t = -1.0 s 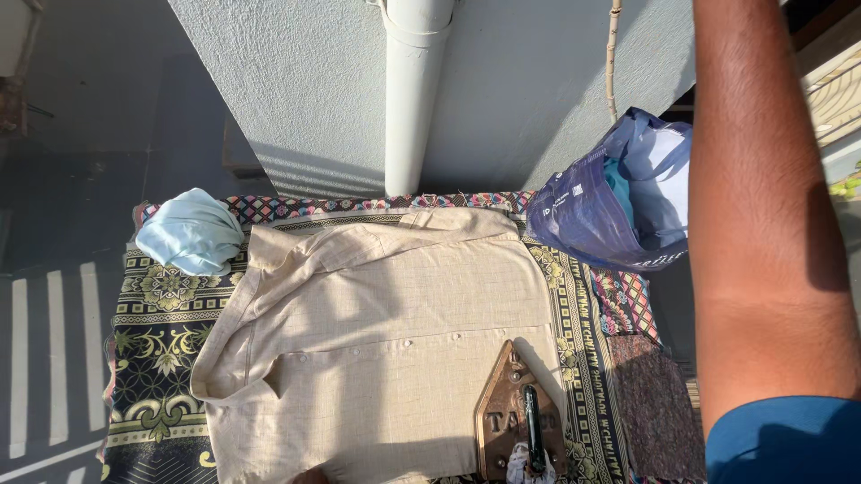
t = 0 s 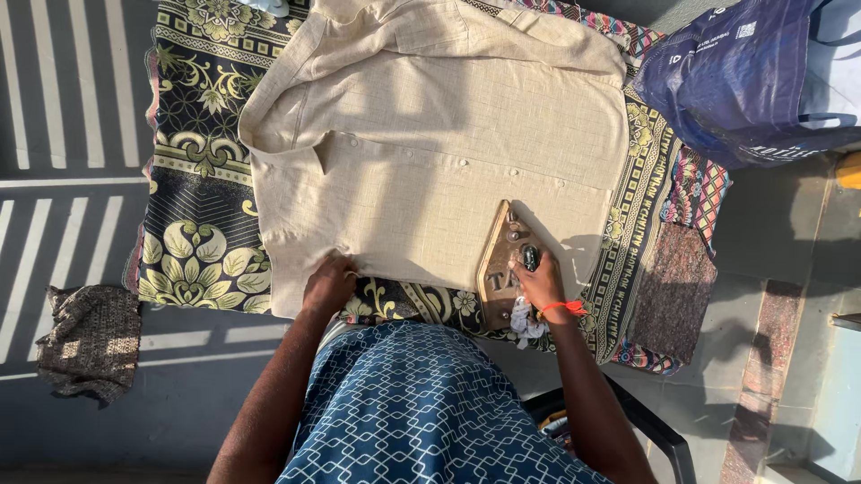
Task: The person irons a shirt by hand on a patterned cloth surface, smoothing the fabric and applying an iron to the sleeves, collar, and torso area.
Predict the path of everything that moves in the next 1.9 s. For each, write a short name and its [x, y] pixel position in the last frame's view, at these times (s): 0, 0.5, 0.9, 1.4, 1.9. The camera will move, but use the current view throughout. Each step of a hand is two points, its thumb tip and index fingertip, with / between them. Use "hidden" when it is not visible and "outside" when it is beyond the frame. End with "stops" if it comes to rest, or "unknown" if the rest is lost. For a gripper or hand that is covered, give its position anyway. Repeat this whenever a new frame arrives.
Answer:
brass charcoal iron: [517, 269] [490, 211] [471, 256] [443, 232] [450, 230]
left hand: [351, 275]/[354, 272] [354, 282]/[353, 276] [398, 226]/[397, 198] [399, 213]/[394, 173] [355, 187]/[350, 169]
right hand: [513, 260]/[531, 257] [484, 194]/[501, 210] [467, 253]/[480, 263] [435, 225]/[448, 230] [447, 226]/[459, 230]

